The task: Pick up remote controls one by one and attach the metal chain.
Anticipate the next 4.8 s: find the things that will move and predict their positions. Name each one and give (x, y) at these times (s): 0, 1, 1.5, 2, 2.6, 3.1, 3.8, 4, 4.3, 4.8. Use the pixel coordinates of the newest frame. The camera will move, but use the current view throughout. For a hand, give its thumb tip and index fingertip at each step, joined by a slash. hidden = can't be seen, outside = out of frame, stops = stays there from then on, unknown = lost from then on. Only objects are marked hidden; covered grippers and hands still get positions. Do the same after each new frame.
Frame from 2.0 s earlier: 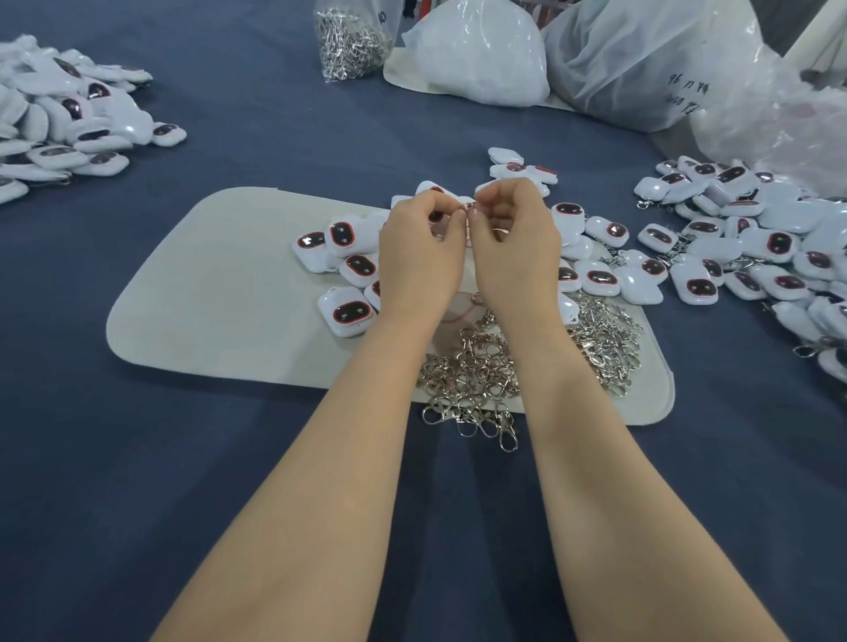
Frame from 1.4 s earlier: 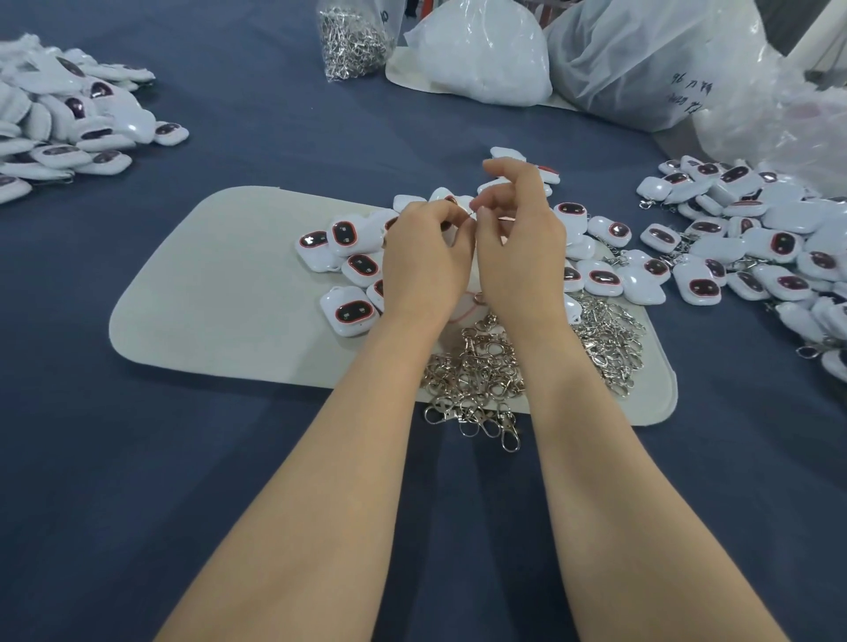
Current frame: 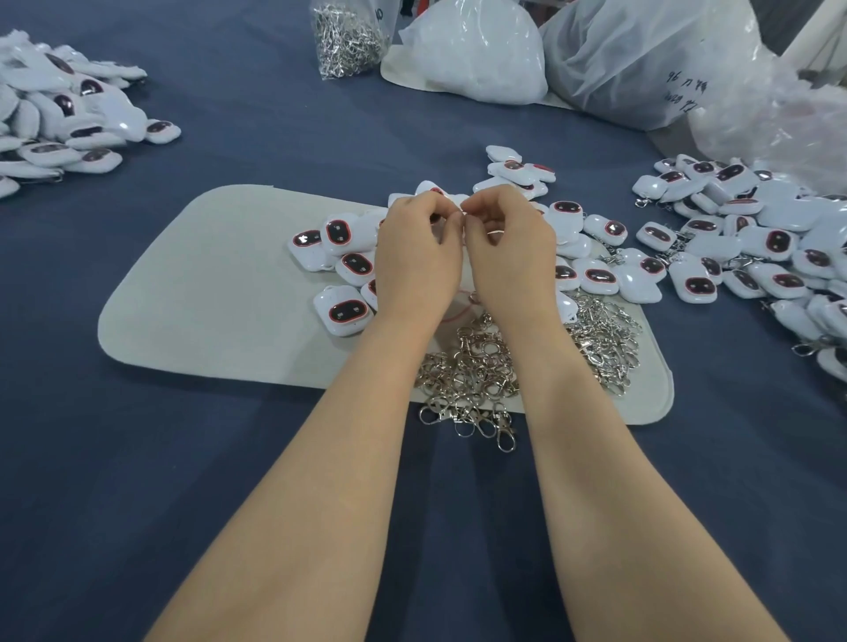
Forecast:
white remote control with red-rimmed black buttons: (435, 197) (435, 196) (440, 195) (451, 204) (448, 209) (447, 214) (440, 209) (447, 208) (449, 211) (448, 204)
silver metal chain with clasp: (463, 218) (462, 219) (467, 217) (488, 223) (485, 223) (480, 227) (473, 214) (475, 213) (478, 216) (483, 214)
left hand: (450, 209)/(460, 214) (446, 208)/(452, 217) (450, 211)/(457, 214) (456, 219)/(444, 172) (457, 211)/(437, 171) (455, 217)/(433, 176) (443, 214)/(426, 191) (448, 210)/(451, 205) (447, 213)/(445, 207) (448, 204)/(434, 173)
right hand: (475, 219)/(461, 209) (472, 219)/(469, 208) (474, 222)/(473, 211) (504, 223)/(500, 212) (498, 227)/(490, 216) (491, 230)/(485, 220) (478, 224)/(474, 206) (486, 207)/(481, 193) (494, 211)/(485, 202) (481, 219)/(474, 204)

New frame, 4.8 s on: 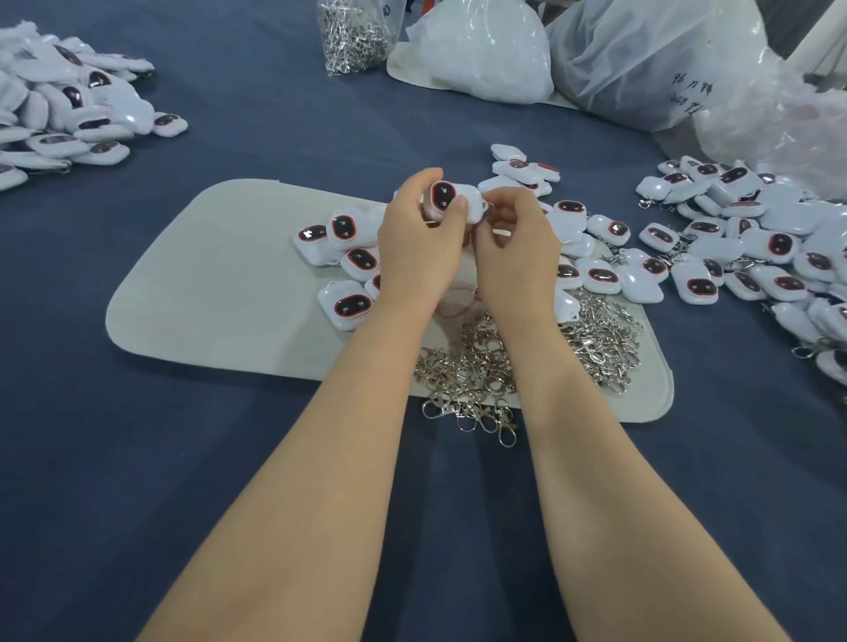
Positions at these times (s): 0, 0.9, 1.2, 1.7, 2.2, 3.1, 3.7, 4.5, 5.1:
white remote control with red-rimmed black buttons: (454, 201) (454, 206) (451, 202) (458, 194) (442, 200) (465, 193) (448, 196) (454, 186) (619, 183)
silver metal chain with clasp: (488, 212) (491, 202) (487, 202) (493, 223) (475, 211) (481, 224) (479, 211) (475, 223) (569, 171)
left hand: (454, 201)/(440, 170) (455, 207)/(444, 187) (452, 203)/(440, 178) (454, 201)/(461, 150) (446, 201)/(429, 179) (464, 201)/(475, 153) (450, 198)/(436, 170) (449, 192)/(450, 143) (418, 179)/(402, 150)
right hand: (486, 217)/(479, 201) (504, 201)/(497, 191) (497, 201)/(491, 191) (491, 221)/(482, 212) (474, 215)/(470, 207) (500, 213)/(485, 215) (484, 208)/(479, 200) (487, 210)/(476, 209) (580, 200)/(566, 188)

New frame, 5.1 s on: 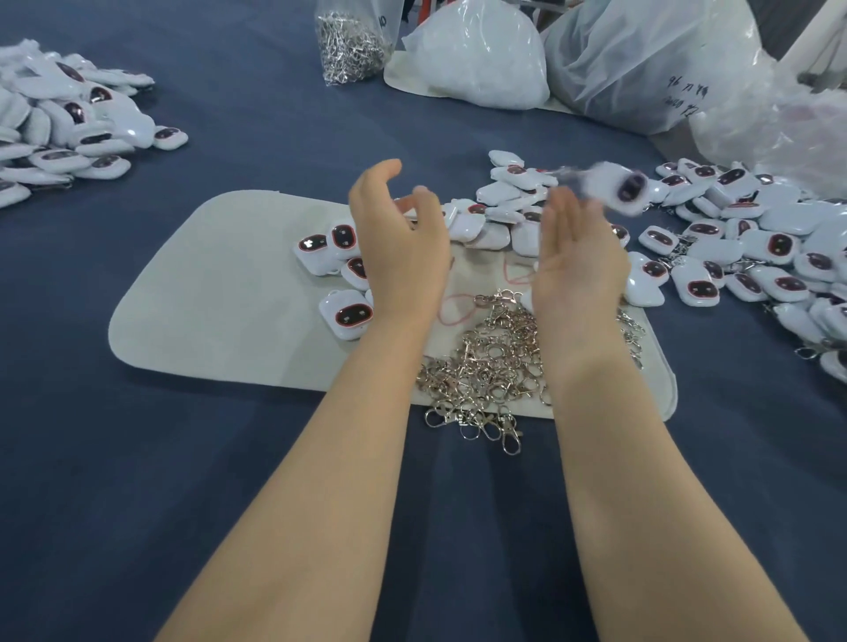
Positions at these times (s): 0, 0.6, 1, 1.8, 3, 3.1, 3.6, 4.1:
white remote control with red-rimmed black buttons: (617, 188) (742, 299) stops
silver metal chain with clasp: (566, 177) (769, 325) stops
white remote control with red-rimmed black buttons: (488, 237) (478, 243) (483, 229) (449, 201) (466, 230) (464, 230) (455, 224) (444, 204)
silver metal chain with clasp: hidden hidden hidden hidden (506, 268) (506, 271) (495, 271) (482, 250)
left hand: (416, 188)/(399, 159) (410, 200)/(406, 171) (426, 200)/(419, 179) (440, 195)/(443, 200) (450, 224)/(460, 233) (453, 227)/(458, 230) (444, 221)/(445, 195) (473, 221)/(480, 224)
right hand: (578, 205)/(564, 193) (469, 255)/(484, 220) (507, 212)/(495, 219) (509, 253)/(524, 260) (507, 239)/(506, 239) (512, 233)/(508, 233) (506, 219)/(498, 220) (491, 222)/(477, 212)

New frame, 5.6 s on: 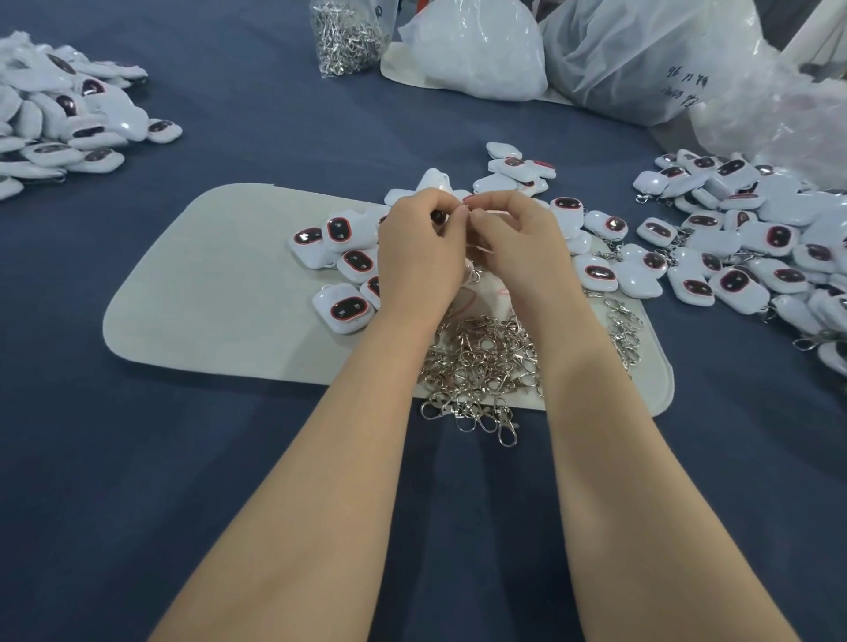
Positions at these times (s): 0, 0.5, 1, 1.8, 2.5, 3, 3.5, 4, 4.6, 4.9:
right hand: (472, 220)/(463, 210) (480, 221)/(478, 206) (470, 217)/(477, 210) (479, 216)/(484, 209) (482, 226)/(484, 214) (473, 222)/(479, 212) (480, 215)/(479, 206) (472, 220)/(474, 209) (481, 216)/(489, 212) (474, 218)/(477, 210)

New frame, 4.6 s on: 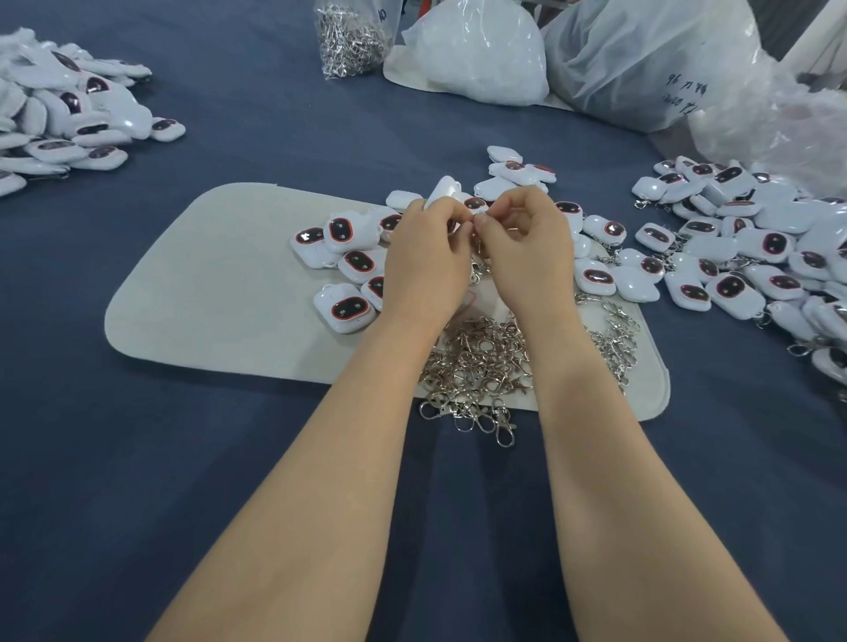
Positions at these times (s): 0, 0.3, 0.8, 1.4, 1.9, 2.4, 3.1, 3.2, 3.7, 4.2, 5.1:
white remote control with red-rimmed black buttons: (445, 195) (440, 192) (438, 191) (434, 193) (464, 217) (462, 225) (459, 222) (460, 223) (460, 213) (456, 206) (449, 202)
silver metal chain with clasp: (478, 257) (476, 259) (472, 261) (471, 261) (495, 257) (486, 258) (480, 257) (480, 256) (492, 209) (483, 227) (479, 213)
left hand: (461, 218)/(470, 218) (456, 214)/(466, 218) (453, 214)/(459, 216) (447, 216)/(454, 220) (470, 220)/(459, 184) (472, 220)/(467, 204) (462, 217)/(460, 197) (465, 218)/(466, 197) (451, 208)/(455, 212) (455, 190)/(452, 177) (444, 187)/(443, 173)
right hand: (482, 218)/(490, 214) (475, 221)/(478, 213) (470, 227)/(474, 215) (471, 229)/(473, 222) (511, 224)/(512, 218) (501, 222)/(500, 217) (498, 234)/(490, 230) (498, 235)/(489, 231) (498, 206)/(498, 196) (496, 219)/(486, 209) (495, 215)/(481, 206)

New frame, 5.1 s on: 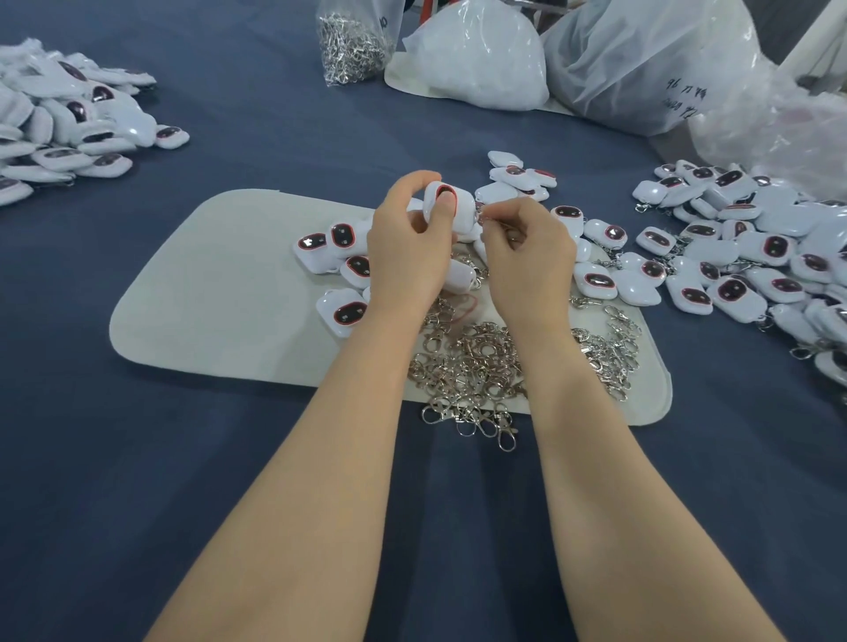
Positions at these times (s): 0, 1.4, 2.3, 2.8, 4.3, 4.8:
white remote control with red-rimmed black buttons: (450, 208) (445, 209) (446, 201) (446, 208) (604, 182) (637, 239)
silver metal chain with clasp: (480, 218) (475, 222) (474, 223) (479, 218) (557, 197) hidden
left hand: (445, 193)/(444, 179) (428, 199)/(428, 197) (441, 184)/(441, 166) (429, 197)/(429, 191) (398, 167)/(403, 155) (400, 180)/(397, 163)
right hand: (496, 220)/(482, 212) (481, 214)/(473, 204) (485, 221)/(475, 214) (488, 210)/(491, 203) (572, 203)/(562, 202) (450, 224)/(455, 231)

